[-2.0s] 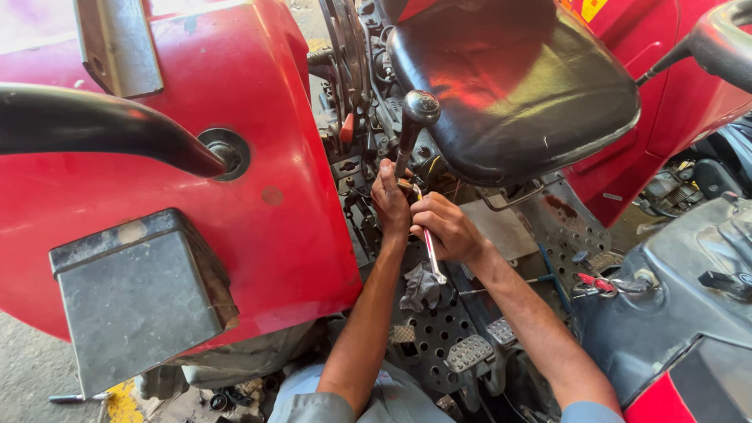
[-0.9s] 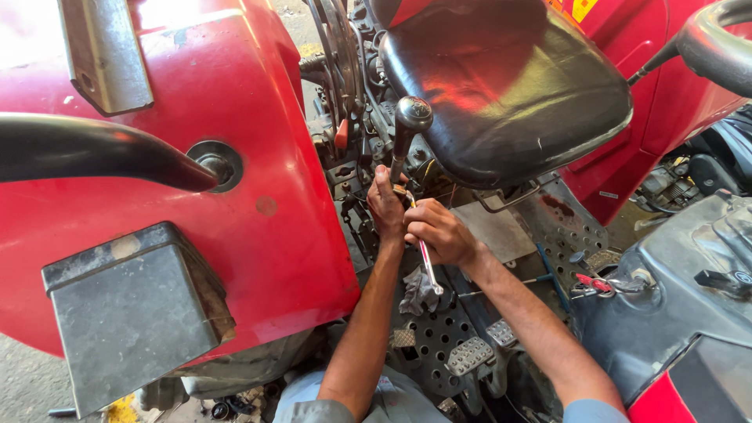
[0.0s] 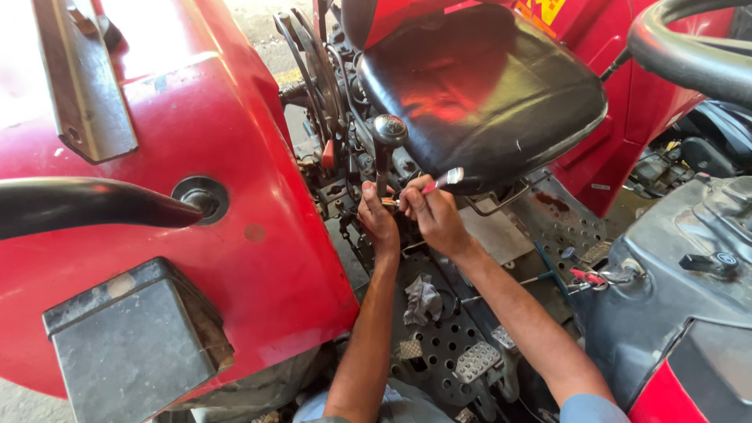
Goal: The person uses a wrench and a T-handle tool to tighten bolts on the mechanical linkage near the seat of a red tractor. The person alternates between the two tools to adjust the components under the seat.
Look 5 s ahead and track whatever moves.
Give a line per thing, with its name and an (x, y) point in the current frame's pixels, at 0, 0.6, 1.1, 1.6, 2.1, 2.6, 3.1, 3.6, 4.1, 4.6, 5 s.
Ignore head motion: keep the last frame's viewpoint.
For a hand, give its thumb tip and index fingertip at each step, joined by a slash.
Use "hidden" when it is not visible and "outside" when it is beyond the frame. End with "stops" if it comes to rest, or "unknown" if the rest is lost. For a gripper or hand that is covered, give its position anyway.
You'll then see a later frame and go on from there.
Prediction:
silver ring wrench: (425, 190) (419, 244) (417, 249) (426, 153) (422, 243) (404, 147) (428, 199) (405, 143) (411, 150) (407, 161) (396, 177)
right hand: (410, 191)/(408, 197) (397, 236)/(402, 230) (397, 237)/(403, 236) (412, 161)/(408, 171) (399, 236)/(405, 230) (396, 148)/(391, 157) (410, 200)/(408, 205) (392, 148)/(389, 161) (401, 156)/(397, 162) (397, 165)/(397, 158) (389, 172)/(396, 165)

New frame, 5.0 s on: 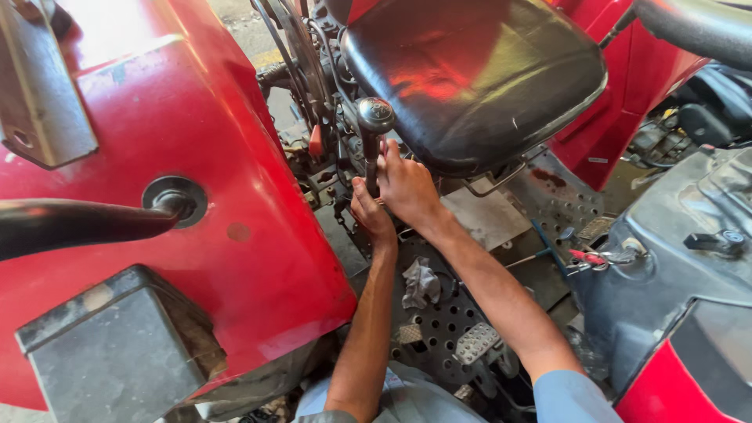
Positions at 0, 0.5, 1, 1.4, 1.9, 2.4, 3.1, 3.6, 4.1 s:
silver ring wrench: (385, 165) (403, 179) (403, 219) (406, 251) (407, 261) (407, 282) (407, 288) stops
blue T-handle socket wrench: (522, 261) (522, 261) (522, 261) (522, 261) (522, 261) (522, 261) (574, 327) (636, 379) (506, 342)
left hand: (354, 183)/(378, 179) (350, 188)/(376, 195) (349, 218)/(366, 213) (381, 216)/(374, 213) (381, 219)/(373, 217) (386, 230)/(376, 229) (417, 284)/(413, 278) (437, 277)/(434, 268) (463, 265)/(466, 258)
right hand: (378, 159)/(385, 151) (401, 188)/(401, 183) (400, 223)/(395, 221) (404, 256)/(411, 254) (402, 260)/(410, 256) (405, 279)/(410, 273) (477, 280)/(474, 277) (538, 250)/(541, 243) (433, 227)/(433, 197)

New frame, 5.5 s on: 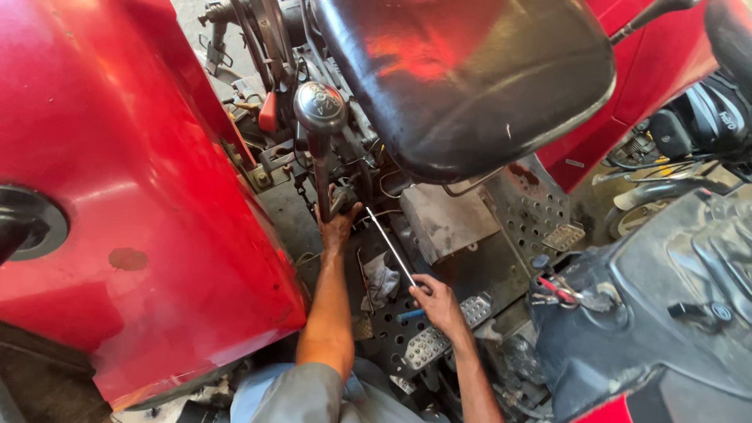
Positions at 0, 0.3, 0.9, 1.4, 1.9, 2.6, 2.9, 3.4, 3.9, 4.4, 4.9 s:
blue T-handle socket wrench: (397, 258) (395, 257) (392, 257) (377, 249) (372, 242) (384, 271) (388, 279) (383, 251) (392, 271) (375, 276) (375, 275)
left hand: (360, 208)/(333, 188) (358, 198)/(331, 187) (357, 200)/(327, 193) (318, 192)/(320, 189) (330, 195)/(325, 193) (326, 194)/(309, 194) (305, 196)/(316, 197) (342, 213)/(328, 208) (334, 219)/(335, 215) (331, 215)/(333, 211) (331, 212)/(335, 209)
right hand: (411, 289)/(412, 279) (407, 288)/(410, 277) (403, 286)/(408, 278) (374, 242)/(377, 235) (324, 209)/(341, 186) (328, 216)/(330, 189) (329, 219)/(337, 185) (389, 280)/(399, 273) (405, 301)/(400, 292) (390, 319)/(387, 298) (395, 315)/(393, 294)

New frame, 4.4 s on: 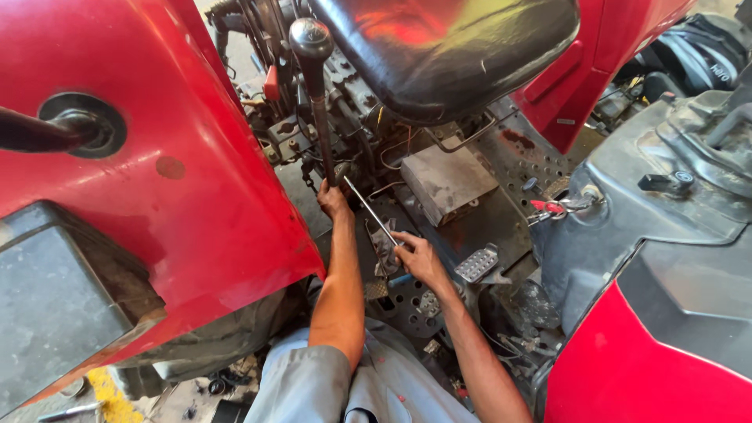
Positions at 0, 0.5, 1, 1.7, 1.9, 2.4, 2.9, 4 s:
blue T-handle socket wrench: (378, 221) (379, 218) (378, 219) (368, 236) (367, 236) (380, 237) (388, 223) (388, 221)
left hand: (333, 176)/(335, 172) (334, 173)/(337, 171) (333, 176)/(335, 171) (355, 198)/(368, 198) (365, 205)/(371, 206) (393, 261)/(399, 249) (412, 247)/(415, 233) (406, 255)/(414, 244)
right hand: (395, 249)/(391, 234) (399, 243)/(395, 228) (396, 245)/(391, 232) (389, 288)/(393, 266) (385, 283)/(389, 274) (427, 269)/(423, 261) (416, 258)/(432, 251) (405, 271)/(422, 252)

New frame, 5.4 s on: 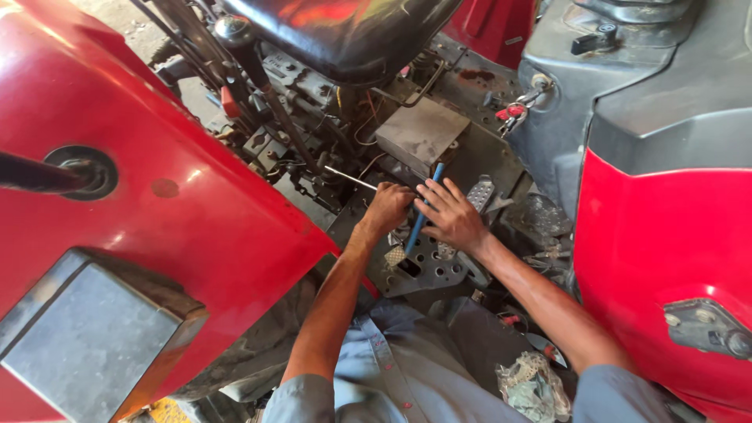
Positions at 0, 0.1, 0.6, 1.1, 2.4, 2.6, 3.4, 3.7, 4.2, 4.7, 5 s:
left hand: (406, 207)/(413, 201) (407, 211)/(415, 202) (404, 208)/(406, 206) (406, 212)/(410, 206) (404, 202)/(411, 191) (404, 209)/(409, 201) (398, 217)/(405, 214) (401, 222)/(406, 217) (400, 217)/(408, 212) (401, 215)/(406, 213) (403, 219)/(413, 214)
right hand: (425, 230)/(418, 200) (417, 226)/(422, 199) (433, 223)/(434, 199) (420, 206)/(420, 195) (411, 203)/(423, 192) (422, 189)/(417, 193) (420, 220)/(434, 207) (416, 209)/(417, 212) (406, 224)/(418, 204) (409, 242)/(412, 215) (421, 202)/(423, 204)

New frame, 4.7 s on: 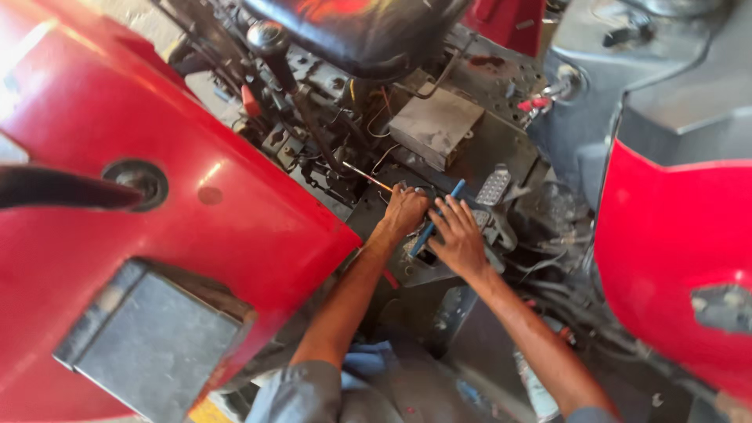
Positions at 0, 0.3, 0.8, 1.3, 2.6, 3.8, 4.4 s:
right hand: (433, 238)/(436, 211) (442, 197)/(442, 199) (431, 213)/(440, 202) (431, 219)/(441, 203) (435, 224)/(444, 201) (444, 216)/(453, 190) (441, 214)/(452, 187)

